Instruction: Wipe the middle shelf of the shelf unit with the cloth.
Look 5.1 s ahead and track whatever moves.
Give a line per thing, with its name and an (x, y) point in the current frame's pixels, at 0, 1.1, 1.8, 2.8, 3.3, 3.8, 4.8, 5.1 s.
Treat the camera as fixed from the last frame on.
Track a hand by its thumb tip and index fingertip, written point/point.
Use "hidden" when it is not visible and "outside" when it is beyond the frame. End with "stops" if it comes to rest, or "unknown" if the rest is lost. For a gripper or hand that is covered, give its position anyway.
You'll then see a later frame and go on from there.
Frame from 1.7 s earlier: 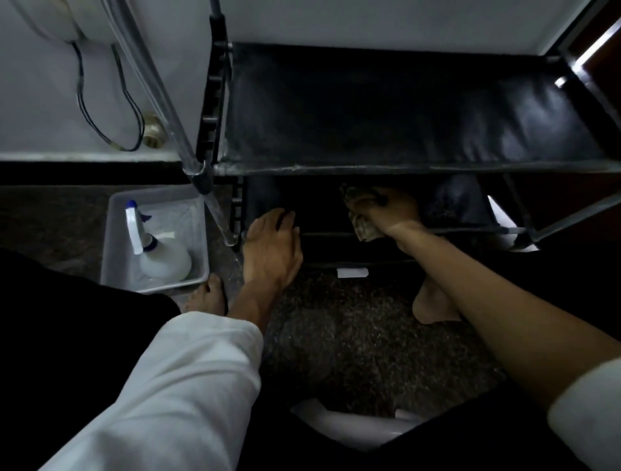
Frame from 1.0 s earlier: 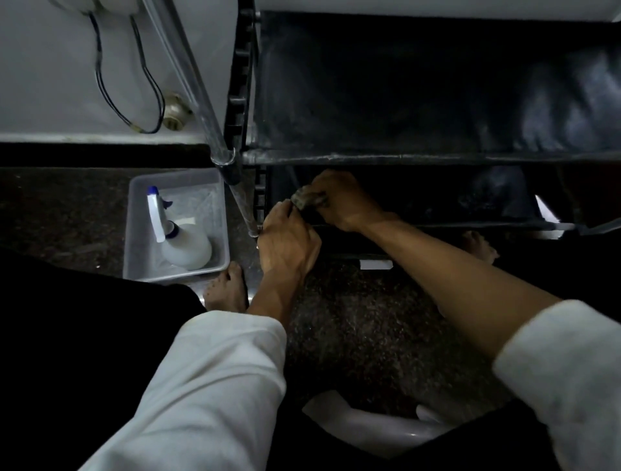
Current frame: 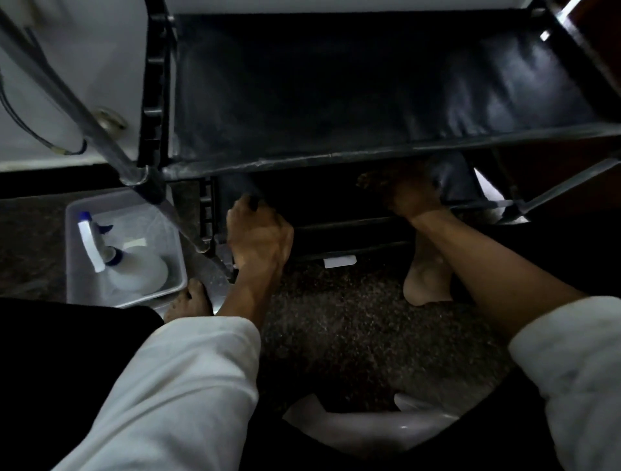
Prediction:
checkered cloth: (369, 182) (432, 183) (420, 193) (459, 185) (386, 179) hidden hidden hidden
left hand: (266, 208)/(261, 205) (328, 197)/(325, 189) (328, 194)/(321, 188) (327, 188)/(321, 187) (327, 188)/(323, 188) (324, 184)/(327, 191) (324, 190)/(326, 191) (318, 206)/(331, 189)
right hand: (378, 187)/(370, 184) (447, 178)/(445, 175) (431, 196)/(421, 186) (467, 183)/(474, 179) (384, 183)/(380, 177) (458, 156)/(447, 159) (453, 160)/(458, 161) (410, 174)/(406, 171)

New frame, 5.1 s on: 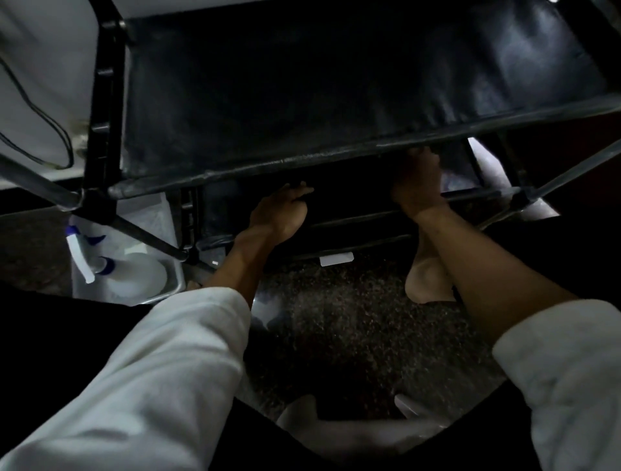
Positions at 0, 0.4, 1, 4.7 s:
checkered cloth: hidden (321, 184) (300, 300) hidden
left hand: (300, 206)/(316, 186) (280, 214)/(295, 194) (243, 298)/(251, 296) (310, 241)/(314, 228)
right hand: (400, 166)/(397, 161) (310, 186)/(319, 194) (290, 310)/(281, 298) (345, 227)/(344, 223)

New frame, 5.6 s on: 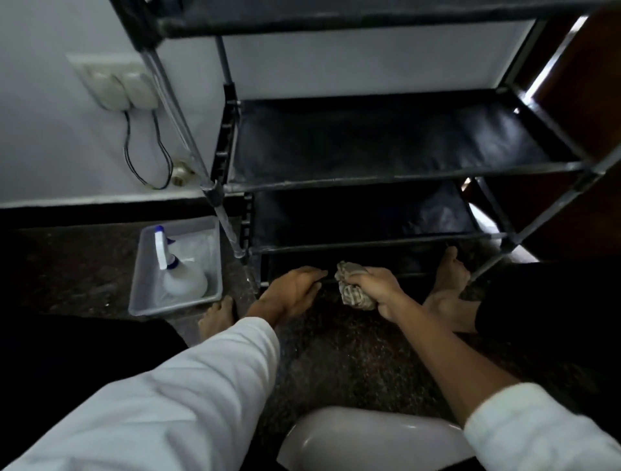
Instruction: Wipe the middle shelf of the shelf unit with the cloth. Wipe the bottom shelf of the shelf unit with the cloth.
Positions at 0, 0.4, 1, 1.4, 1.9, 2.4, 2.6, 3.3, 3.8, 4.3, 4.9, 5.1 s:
checkered cloth: (353, 286) (362, 271) (306, 131) (163, 3) (255, 19) (259, 18) (204, 23) (172, 16) (376, 24) (372, 23) (379, 21) (462, 27)
left hand: (320, 282)/(326, 267) (335, 241)/(344, 231) (191, 17)/outside (123, 8)/outside (122, 2)/outside outside (111, 1)/outside outside outside (324, 16)/outside (321, 17)/outside (329, 17)/outside
right hand: (342, 278)/(344, 277) (353, 253)/(347, 255) (293, 110)/(294, 81) (173, 30)/outside (257, 46)/outside (267, 46)/outside (215, 53)/outside (164, 43)/outside (379, 49)/outside (378, 40)/outside (376, 40)/outside (474, 53)/outside

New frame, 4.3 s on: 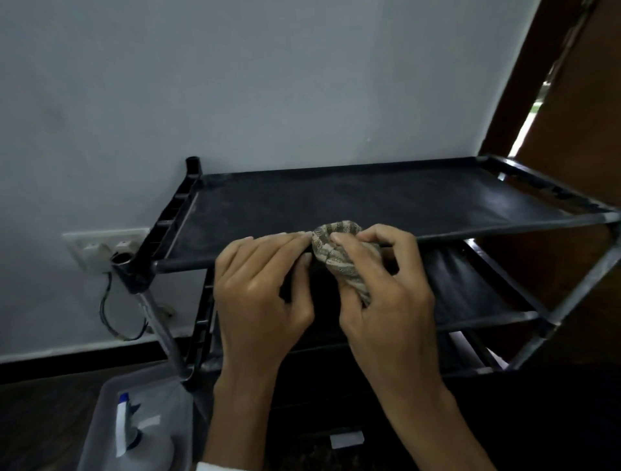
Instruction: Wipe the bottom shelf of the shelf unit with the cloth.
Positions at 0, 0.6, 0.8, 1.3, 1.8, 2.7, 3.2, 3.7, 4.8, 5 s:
checkered cloth: (340, 254) (345, 254) (412, 249) (325, 251) (488, 323) (421, 337) (407, 299) (396, 265) (433, 255) (413, 263)
left hand: (300, 251)/(308, 237) (297, 249)/(307, 235) (304, 248)/(312, 236) (287, 250)/(298, 237) (330, 261)/(332, 246) (421, 304)/(411, 286) (382, 250)/(374, 247) (312, 246)/(307, 235) unknown
right hand: (345, 265)/(344, 235) (344, 266)/(347, 235) (425, 267)/(419, 230) (331, 264)/(322, 232) (500, 292)/(486, 281) (405, 338)/(433, 280) (401, 293)/(427, 251) (403, 250)/(417, 214) (449, 265)/(440, 223) (423, 268)/(401, 222)

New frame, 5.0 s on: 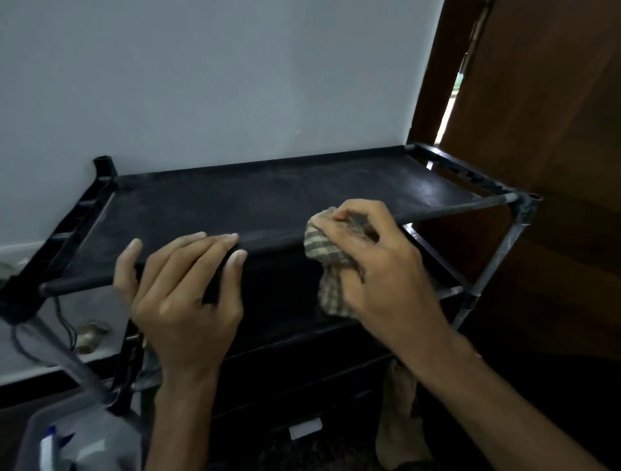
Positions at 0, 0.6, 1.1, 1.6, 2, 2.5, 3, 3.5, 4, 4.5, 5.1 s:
checkered cloth: (332, 257) (465, 231) (451, 236) (429, 244) (489, 230) (482, 228) (360, 344) (262, 399) (187, 391) (182, 391) (215, 378)
left hand: (224, 252)/(224, 236) (393, 200)/(390, 177) (389, 204)/(377, 174) (386, 202)/(374, 175) (389, 202)/(376, 176) (393, 200)/(382, 172) (262, 310)/(275, 301) (168, 380)/(169, 349) (141, 423)/(124, 361) (140, 426)/(101, 362) (145, 430)/(108, 353)
right hand: (343, 261)/(317, 217) (442, 225)/(459, 195) (444, 218)/(447, 196) (419, 224)/(421, 199) (490, 206)/(497, 183) (475, 206)/(485, 182) (368, 294)/(354, 280) (275, 348)/(255, 359) (178, 387)/(186, 356) (181, 383)/(181, 363) (212, 377)/(210, 353)

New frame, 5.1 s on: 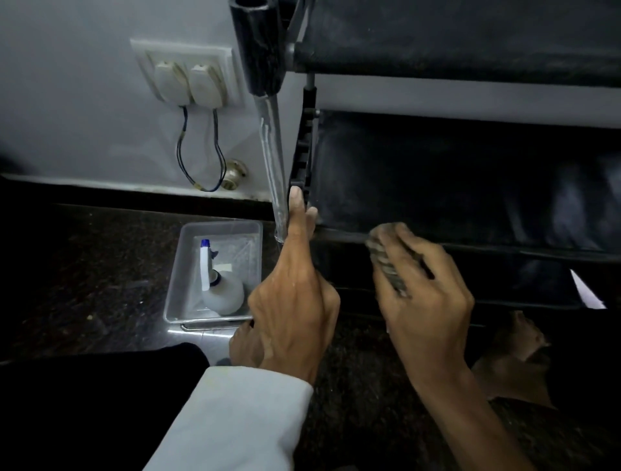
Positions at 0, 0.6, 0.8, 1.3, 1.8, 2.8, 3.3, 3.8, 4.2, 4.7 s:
checkered cloth: (388, 258) (443, 282) (431, 269) (433, 237) (380, 237) (461, 244) (401, 240) (463, 245) (515, 248) outside
left hand: (310, 280)/(297, 190) (387, 175)/(395, 146) (387, 158)/(389, 131) (378, 146)/(371, 119) (369, 150)/(370, 132) (357, 162)/(368, 135) (355, 157)/(365, 136) (378, 166)/(387, 143) (364, 168)/(372, 146) (515, 192)/(521, 176)
right hand: (384, 257)/(390, 230) (454, 253)/(467, 237) (479, 237)/(488, 211) (430, 245)/(440, 209) (380, 246)/(373, 222) (493, 252)/(466, 233) (437, 246)/(410, 226) (478, 256)/(458, 232) (540, 265)/(515, 237) outside

